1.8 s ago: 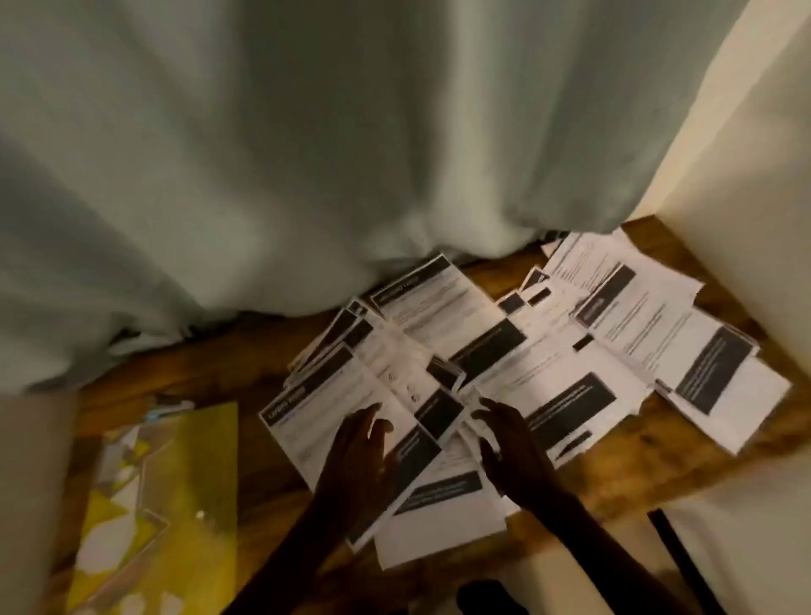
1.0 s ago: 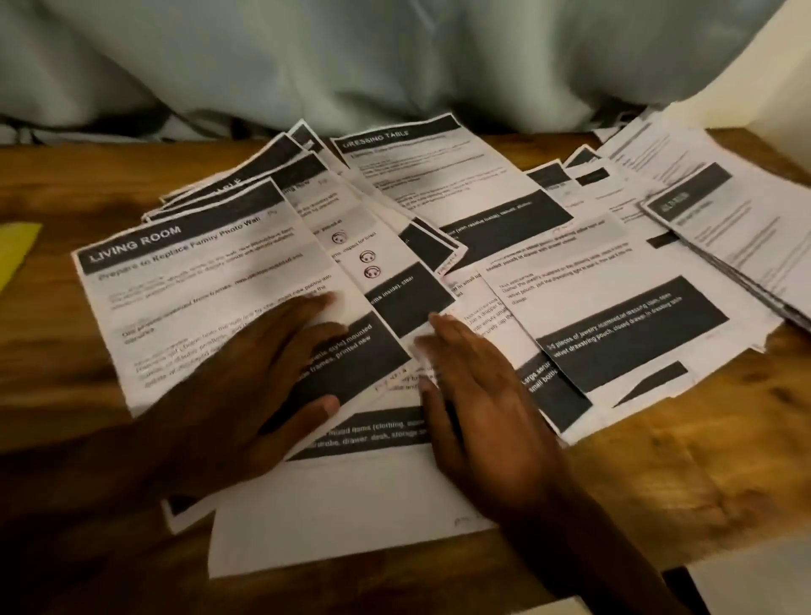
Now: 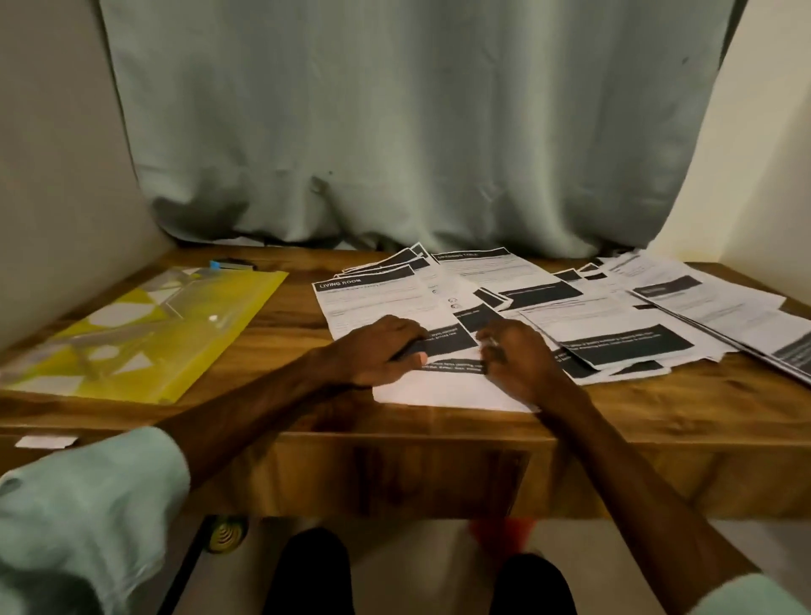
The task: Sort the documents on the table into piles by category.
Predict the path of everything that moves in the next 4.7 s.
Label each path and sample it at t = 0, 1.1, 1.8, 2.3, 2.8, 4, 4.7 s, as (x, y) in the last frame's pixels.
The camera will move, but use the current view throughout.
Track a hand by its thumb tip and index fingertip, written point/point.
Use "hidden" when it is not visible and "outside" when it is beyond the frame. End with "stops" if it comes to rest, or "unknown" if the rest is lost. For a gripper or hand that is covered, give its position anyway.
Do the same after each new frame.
Living Room photo wall sheet: (387, 313) (415, 295) (415, 300) (350, 279) (333, 288) (348, 293) (366, 284)
Dressing Table sheet with round stamps: (444, 294) (444, 294) (444, 294) (444, 294) (433, 312) (442, 257) (443, 264)
left hand: (424, 354)/(425, 336) (374, 262)/(341, 228) (370, 266)/(372, 264) (326, 236)/(317, 238) (312, 251)/(310, 245) (328, 245)/(325, 244) (333, 237)/(330, 234)
right hand: (487, 349)/(478, 338) (442, 270)/(443, 261) (440, 270)/(442, 262) (455, 266)/(457, 262) (427, 305)/(456, 286) (474, 250)/(477, 247) (444, 262)/(446, 261)

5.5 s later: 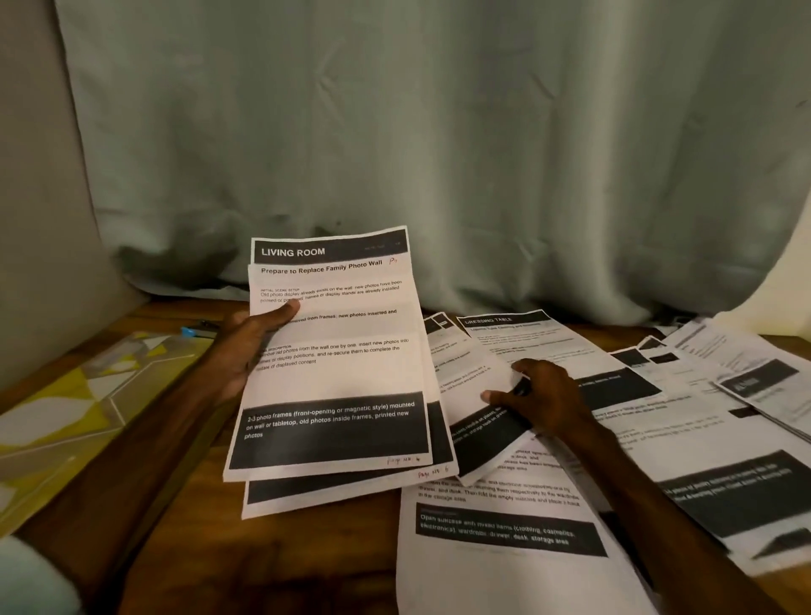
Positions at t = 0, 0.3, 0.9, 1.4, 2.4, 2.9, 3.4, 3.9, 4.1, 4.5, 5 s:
Living Room photo wall sheet: (332, 349) (338, 356) (348, 348) (363, 352) (318, 333) (321, 340) (324, 330) (319, 324) (322, 323) (321, 324) (327, 328)
Dressing Table sheet with round stamps: (431, 399) (435, 403) (451, 376) (472, 385) (336, 460) (334, 468) (336, 463) (336, 457) (338, 456) (336, 455) (339, 461)
Dressing Table cleaning and storage sheet: (475, 393) (476, 365) (484, 305) (480, 302) (402, 296) (363, 481) (374, 475) (374, 468) (376, 468) (375, 469) (378, 475)
2701 side table sheet: hidden hidden hidden hidden (469, 387) (470, 381) (480, 343) (489, 338) (492, 336) (480, 356) (476, 389)
left hand: (298, 307)/(301, 303) (308, 313)/(312, 310) (310, 305)/(318, 300) (320, 305)/(321, 303) (277, 296)/(285, 291) (289, 300)/(296, 294) (284, 291)/(292, 281) (276, 287)/(284, 275) (278, 287)/(284, 275) (281, 288)/(289, 275) (288, 291)/(296, 278)
right hand: (483, 395)/(512, 372) (511, 363)/(522, 358) (532, 330)/(537, 328) (523, 333)/(531, 328) (499, 365)/(516, 349) (512, 376)/(520, 372) (540, 344)/(542, 353) (551, 345)/(553, 355) (552, 346)/(554, 356) (534, 364)/(548, 370) (529, 371)/(555, 348)

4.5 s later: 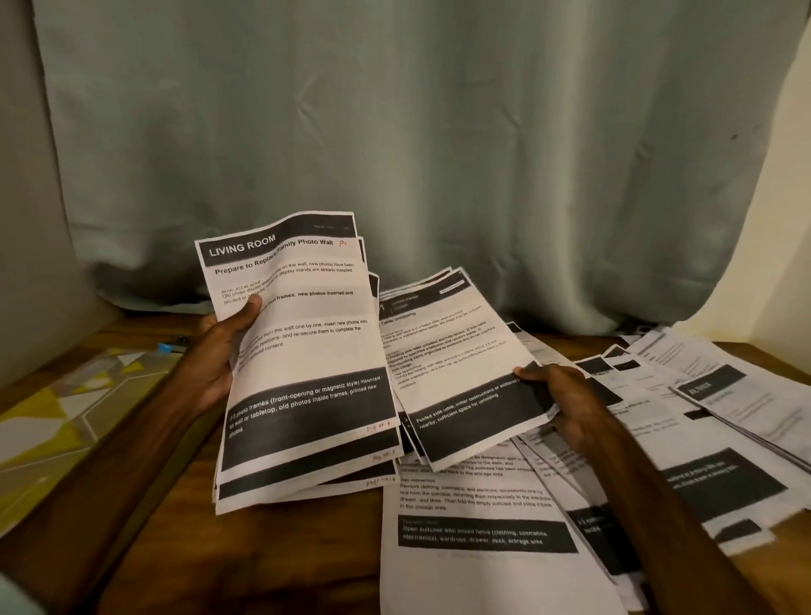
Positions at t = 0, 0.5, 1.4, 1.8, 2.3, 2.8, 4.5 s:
Living Room photo wall sheet: (302, 339) (307, 343) (404, 270) (472, 345) (487, 372) (487, 378) (146, 470)
Dressing Table sheet with round stamps: (317, 468) (319, 474) (396, 442) (477, 514) hidden hidden hidden
Dressing Table cleaning and storage sheet: (355, 481) (358, 486) (531, 275) (600, 299) hidden hidden hidden
2701 side table sheet: (456, 368) (448, 397) stops
left hand: (262, 304)/(270, 291) (269, 308)/(277, 295) (350, 211)/(355, 210) (417, 280)/(417, 269) (429, 280)/(422, 274) (420, 328)/(431, 330) (107, 445)/(55, 409)
right hand: (506, 374)/(520, 379) (502, 381)/(526, 359) (480, 326)/(482, 306) (544, 353)/(545, 329) (547, 342)/(555, 318) (539, 365)/(557, 333) (226, 483)/(243, 495)

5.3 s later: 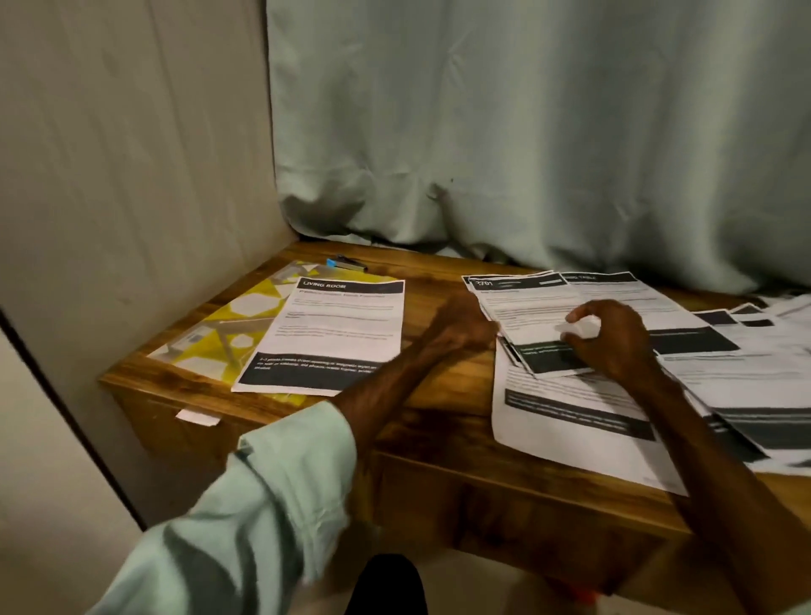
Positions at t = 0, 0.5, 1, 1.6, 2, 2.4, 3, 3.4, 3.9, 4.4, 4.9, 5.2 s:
2701 side table sheet: (546, 318) (549, 319) (574, 278) (571, 324) (559, 320) (534, 301) (515, 300) (514, 300) (514, 306) (516, 317) (527, 343) (522, 340)
Dressing Table bottle label sheet: hidden hidden (626, 192) (678, 302) (655, 298) (645, 324) (634, 325) (632, 325) (630, 328) (632, 334) stops
Dressing Table pencil sharpening sheet: hidden hidden (635, 184) (702, 274) (688, 277) (707, 288) (715, 294) (715, 294) (708, 296) (706, 299) (697, 293) (688, 289)
right hand: (564, 339)/(570, 330) (560, 353)/(562, 349) (637, 304)/(663, 293) (628, 319)/(631, 314) (642, 311)/(637, 309) (654, 310)/(655, 307) (654, 313)/(664, 307) (652, 312)/(663, 307) (648, 313)/(659, 309) (648, 316)/(659, 310) (643, 313)/(654, 309) (661, 300)/(655, 300)

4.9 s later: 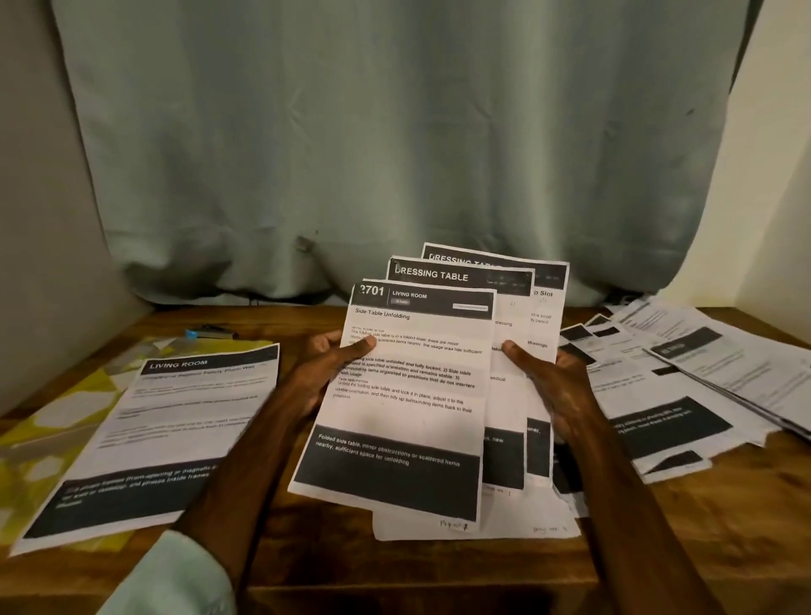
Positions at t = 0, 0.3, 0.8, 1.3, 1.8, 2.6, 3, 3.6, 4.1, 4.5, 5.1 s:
2701 side table sheet: (408, 396) (402, 394) (402, 386) (401, 383) (406, 377) (407, 387) (396, 373) (371, 370) (327, 396) (344, 401) (326, 419)
Dressing Table bottle label sheet: (507, 368) (504, 372) (501, 365) (500, 362) (498, 340) (507, 345) (502, 347) (482, 352) (462, 339) (479, 276) (443, 345)
Dressing Table pencil sharpening sheet: (545, 323) (537, 321) (538, 339) (531, 401) (517, 473) (516, 476) (512, 467) (502, 459) (481, 455) (493, 407) (454, 473)
left hand: (374, 347)/(373, 340) (376, 347)/(374, 341) (373, 347)/(368, 338) (370, 345)/(367, 337) (370, 341)/(364, 335) (372, 339)/(368, 334) (359, 335)/(357, 330) (331, 334)/(333, 334) (290, 370)/(283, 365) (304, 371)/(292, 340) (360, 298)/(392, 320)
right hand: (505, 350)/(515, 342) (516, 335)/(514, 334) (528, 342)/(545, 328) (506, 349)/(504, 342) (498, 352)/(495, 354) (500, 350)/(507, 336) (515, 348)/(527, 334) (512, 348)/(525, 335) (507, 340)/(520, 324) (537, 271)/(546, 257) (483, 342)/(489, 334)

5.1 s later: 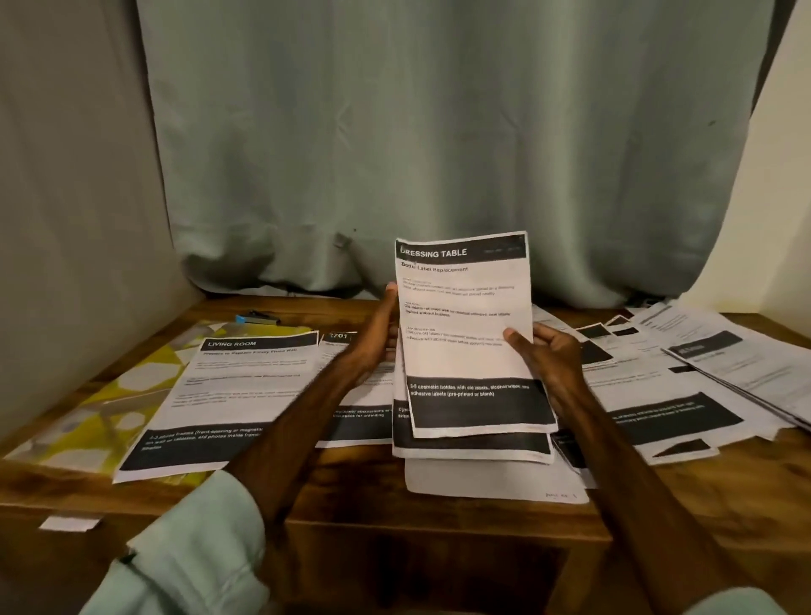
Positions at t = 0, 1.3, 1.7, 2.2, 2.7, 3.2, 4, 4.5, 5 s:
2701 side table sheet: (364, 393) (355, 377) (354, 351) (349, 320) (339, 293) (349, 307) stops
Dressing Table bottle label sheet: (469, 332) (465, 360) (470, 352) (478, 347) (475, 349) (472, 346) (460, 341) (445, 336) (434, 332)
Dressing Table pencil sharpening sheet: (475, 446) (478, 460) (478, 454) (480, 445) (477, 444) (474, 451) (534, 365) (533, 370) (530, 358)
left hand: (396, 288)/(424, 308) (372, 367)/(357, 307) (346, 306)/(334, 307) (303, 311)/(290, 304) (292, 304)/(278, 304) (330, 315)/(268, 290) (418, 320)/(423, 324) (407, 320)/(408, 321) (398, 314)/(397, 315)
right hand: (506, 332)/(512, 325) (504, 353)/(515, 345) (510, 349)/(520, 344) (517, 346)/(525, 343) (513, 346)/(521, 344) (511, 346)/(519, 341) (536, 336)/(540, 314) (524, 342)/(529, 332) (536, 334)/(540, 326)

